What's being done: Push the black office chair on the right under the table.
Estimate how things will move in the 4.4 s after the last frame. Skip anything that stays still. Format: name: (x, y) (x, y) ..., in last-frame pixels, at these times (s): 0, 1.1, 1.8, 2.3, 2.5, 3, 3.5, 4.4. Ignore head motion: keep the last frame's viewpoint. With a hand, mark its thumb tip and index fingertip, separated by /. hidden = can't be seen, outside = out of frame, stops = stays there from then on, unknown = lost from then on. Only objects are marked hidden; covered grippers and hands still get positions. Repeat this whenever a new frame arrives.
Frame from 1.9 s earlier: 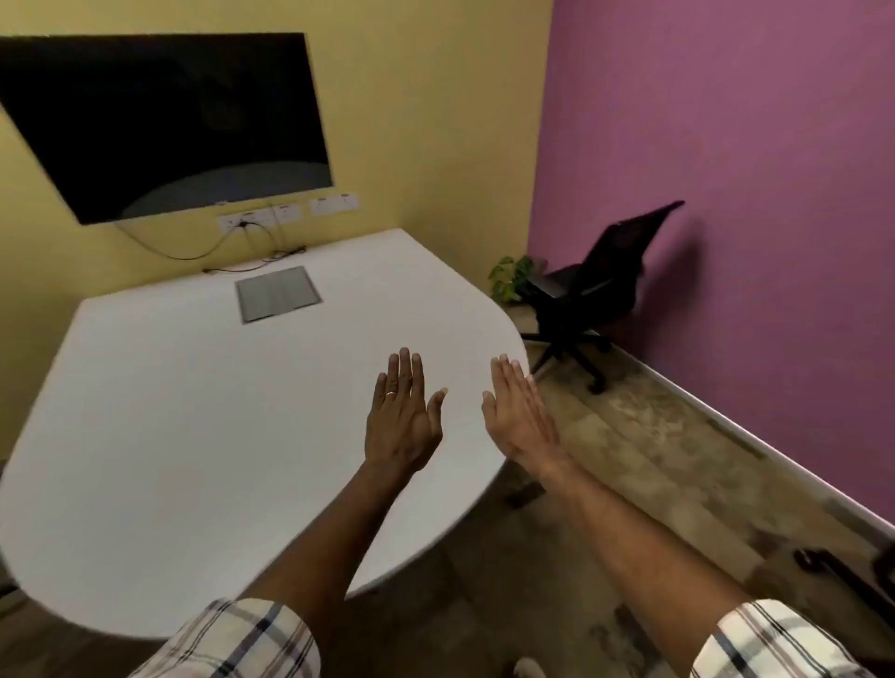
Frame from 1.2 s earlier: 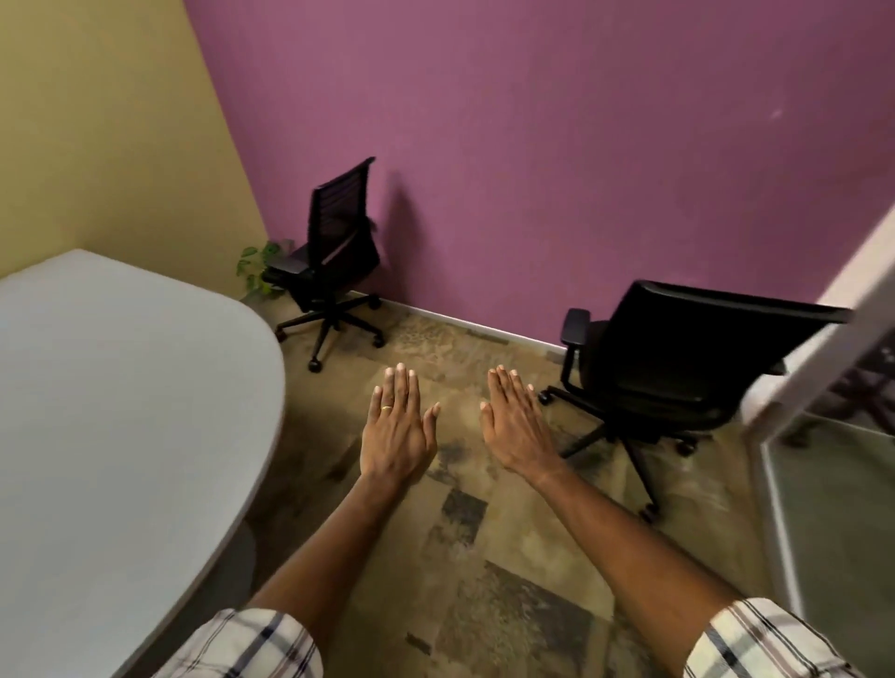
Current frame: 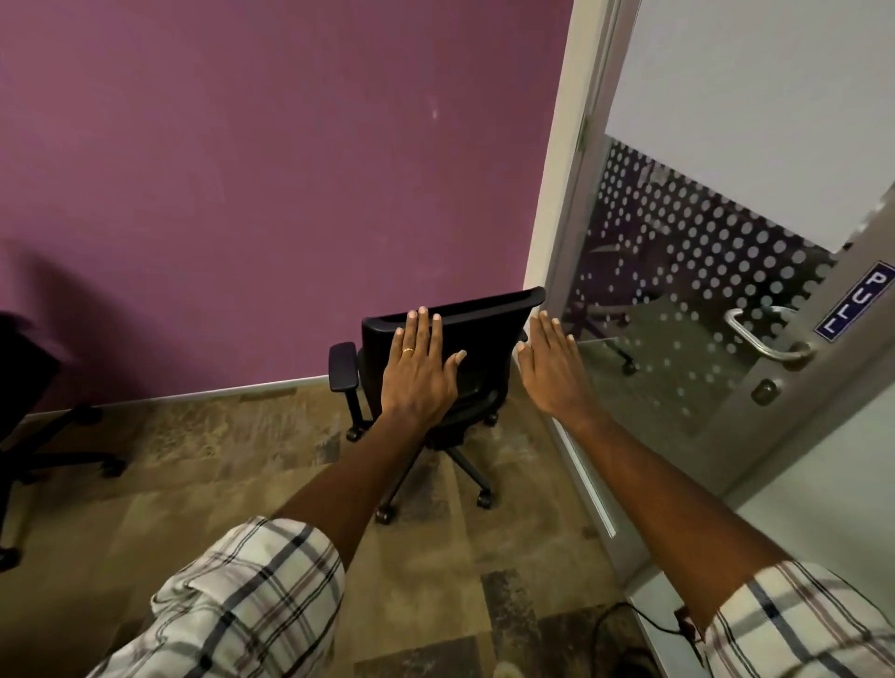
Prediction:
black high-back office chair: (454, 370) (448, 354) (439, 370) (437, 396) (432, 400) (409, 403) (336, 474) (167, 563)
left hand: (455, 350)/(430, 314) (448, 298)/(414, 287) (429, 320)/(398, 322) (452, 351)/(398, 345) (455, 351)/(398, 351) (440, 357)/(383, 370) (362, 422)/(301, 457) (144, 507)/(50, 585)
right hand: (524, 346)/(537, 319) (500, 295)/(498, 294) (492, 315)/(483, 306) (506, 333)/(489, 322) (501, 327)/(484, 320) (476, 321)/(451, 319) (390, 360)/(357, 363) (180, 400)/(147, 412)

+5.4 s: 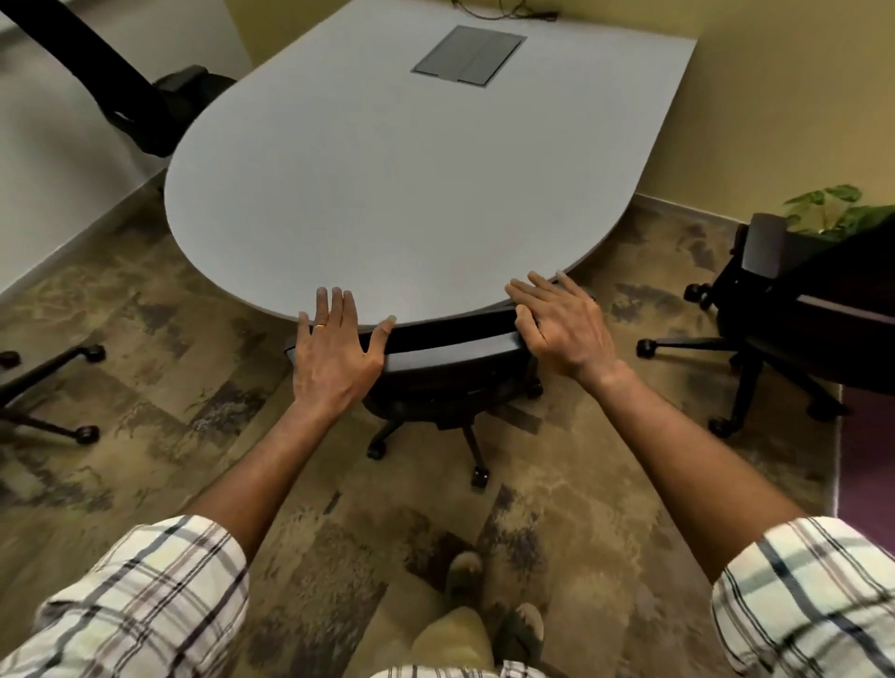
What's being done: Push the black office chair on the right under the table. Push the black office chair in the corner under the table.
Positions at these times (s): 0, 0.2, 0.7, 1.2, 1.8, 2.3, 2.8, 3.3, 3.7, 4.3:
black high-back office chair: (445, 368) (447, 349) (447, 360) (530, 327) stops
black slatted mesh-back office chair: (818, 308) (818, 308) (818, 308) (818, 308) (818, 308) (818, 308) (818, 308) (875, 303) (839, 306) (807, 304)
left hand: (387, 321)/(341, 290) (400, 284)/(354, 263) (407, 303)/(355, 282) (489, 311)/(427, 269) outside/(894, 332) outside outside outside outside outside
right hand: (521, 306)/(514, 290) (526, 265)/(517, 256) (528, 286)/(521, 270) (656, 302)/(664, 263) outside outside outside outside outside outside

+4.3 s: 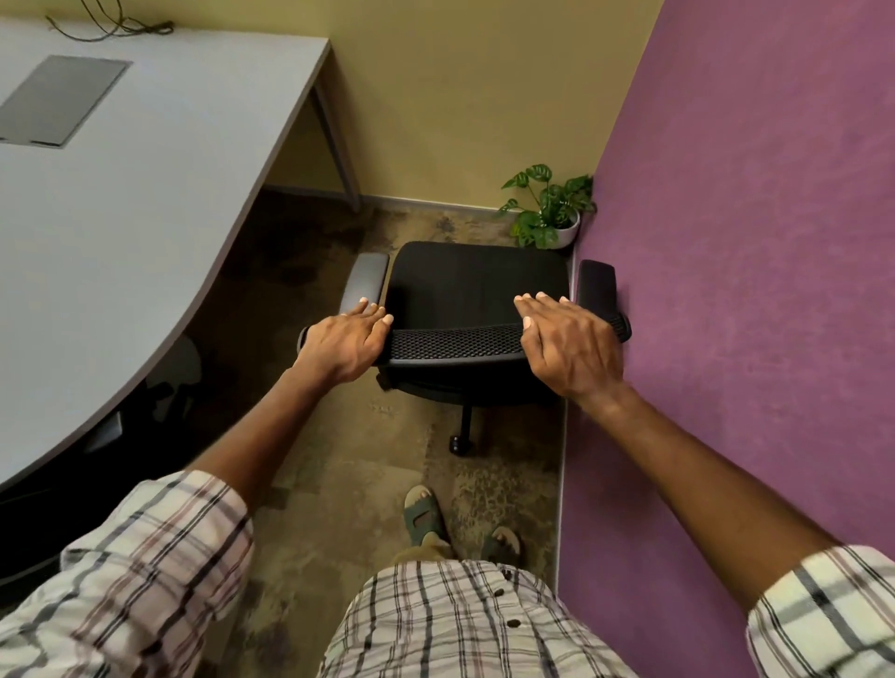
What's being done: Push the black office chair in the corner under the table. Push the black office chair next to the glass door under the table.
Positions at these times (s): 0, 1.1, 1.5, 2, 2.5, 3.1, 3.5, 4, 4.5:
black slatted mesh-back office chair: (468, 328) (399, 282) (357, 245) (328, 202) (292, 162) (280, 139) (283, 123) (292, 124) (292, 124)
left hand: (383, 317)/(378, 306) (349, 260)/(325, 261) (301, 198)/(281, 219) (271, 152)/(249, 182) (239, 110)/(213, 147) (237, 95)/(212, 141) (233, 89)/(202, 129) (225, 127)/(172, 155) (105, 325)/(25, 376)
right hand: (530, 318)/(525, 297) (471, 215)/(454, 207) (404, 148)/(388, 147) (345, 90)/(330, 99) (289, 50)/(276, 66) (274, 47)/(262, 62) (272, 48)/(254, 38) (251, 87)/(229, 80) (141, 242)/(98, 226)

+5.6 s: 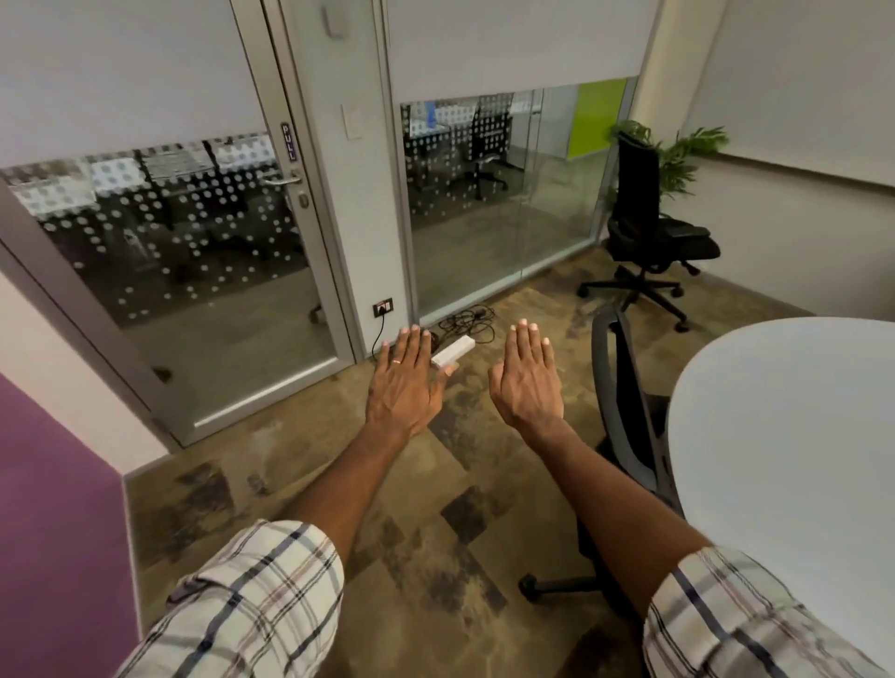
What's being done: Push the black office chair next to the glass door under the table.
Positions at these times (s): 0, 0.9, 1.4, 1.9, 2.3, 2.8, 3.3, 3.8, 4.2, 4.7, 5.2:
left hand: (448, 364)/(423, 330) (461, 228)/(451, 213) (495, 183)/(485, 171) (510, 165)/(503, 155) (522, 146)/(519, 138) (550, 134)/(548, 127) (582, 121)/(581, 118) (606, 118)/(609, 117) (630, 129)/(636, 127) (632, 131)/(642, 131) (644, 129)/(656, 128)
right hand: (501, 361)/(518, 328) (488, 241)/(504, 223) (519, 195)/(532, 181) (530, 179)/(543, 170) (552, 157)/(567, 149) (577, 146)/(591, 140) (610, 135)/(625, 129) (624, 128)/(642, 129) (634, 133)/(652, 138) (633, 135)/(648, 142) (644, 133)/(657, 140)

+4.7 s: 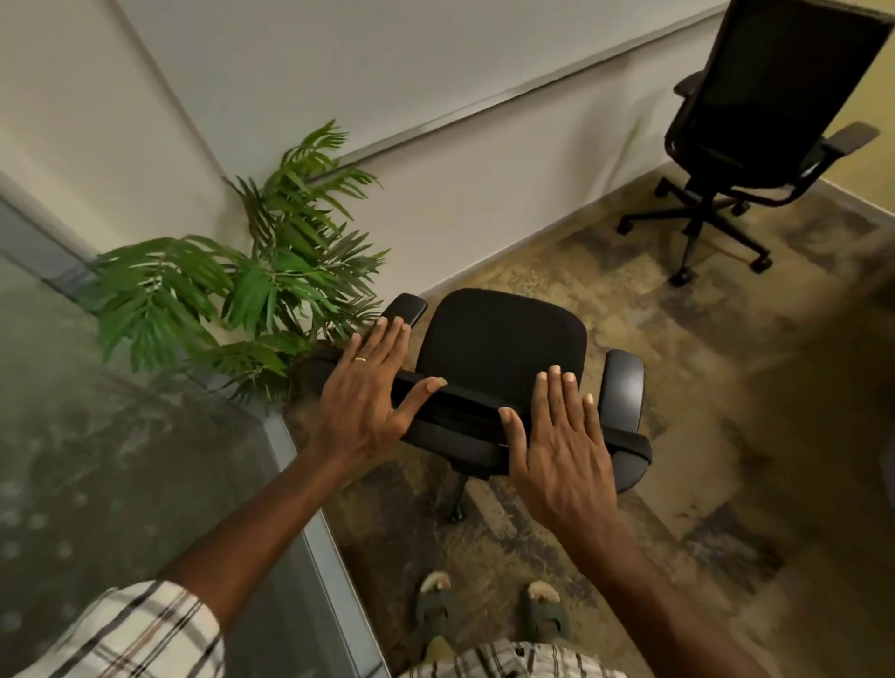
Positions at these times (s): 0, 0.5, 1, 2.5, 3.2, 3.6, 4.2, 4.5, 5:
black office chair with armrests: (482, 391) (485, 359) (519, 337) (618, 362) (751, 439) (804, 442) (889, 451) outside outside
left hand: (433, 375)/(401, 321) (427, 324)/(403, 270) (491, 282)/(458, 240) (580, 196)/(603, 186) (789, 311)/(780, 270) outside/(881, 266) outside outside outside
right hand: (513, 413)/(549, 371) (503, 360)/(546, 334) (582, 318)/(603, 289) (589, 282)/(627, 293) (874, 417)/outside outside outside outside outside

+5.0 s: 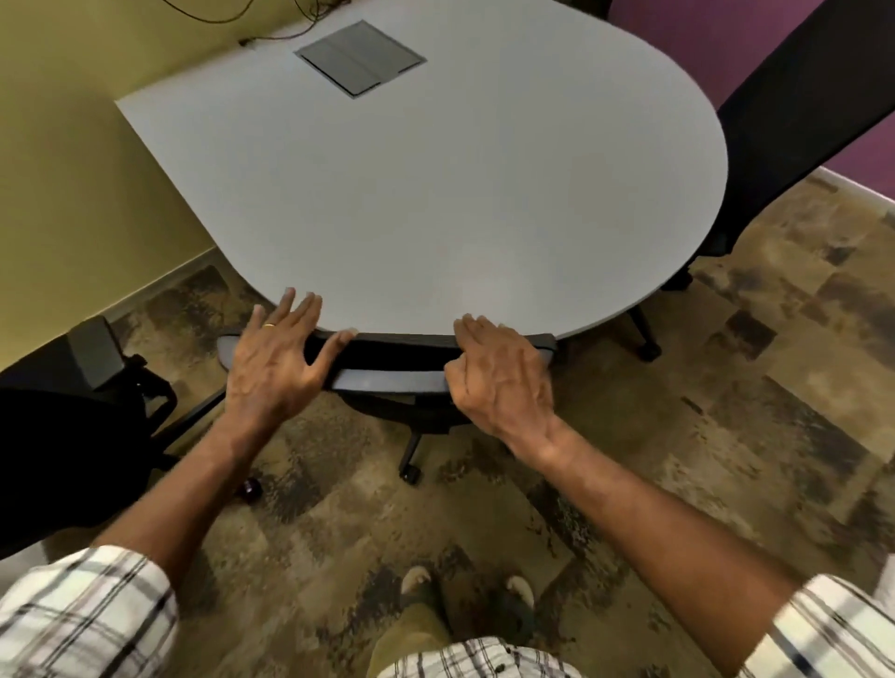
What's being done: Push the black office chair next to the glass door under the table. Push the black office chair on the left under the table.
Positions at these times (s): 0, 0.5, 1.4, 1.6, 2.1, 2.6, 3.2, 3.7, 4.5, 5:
black office chair with armrests: (399, 377) (395, 368) (447, 325) stops
black office chair with armrests: (67, 447) (67, 447) (67, 447) (67, 447) (67, 447) (67, 447) (67, 447) (67, 447) (28, 445) (41, 455)
left hand: (346, 329)/(313, 297) (311, 334)/(288, 301) (275, 419)/(237, 357) (236, 474)/(192, 413) outside outside outside outside outside outside
right hand: (464, 356)/(469, 340) (423, 367)/(432, 342) (402, 430)/(428, 379) (362, 472)/(383, 412) (228, 670)/(233, 590) outside outside outside outside outside

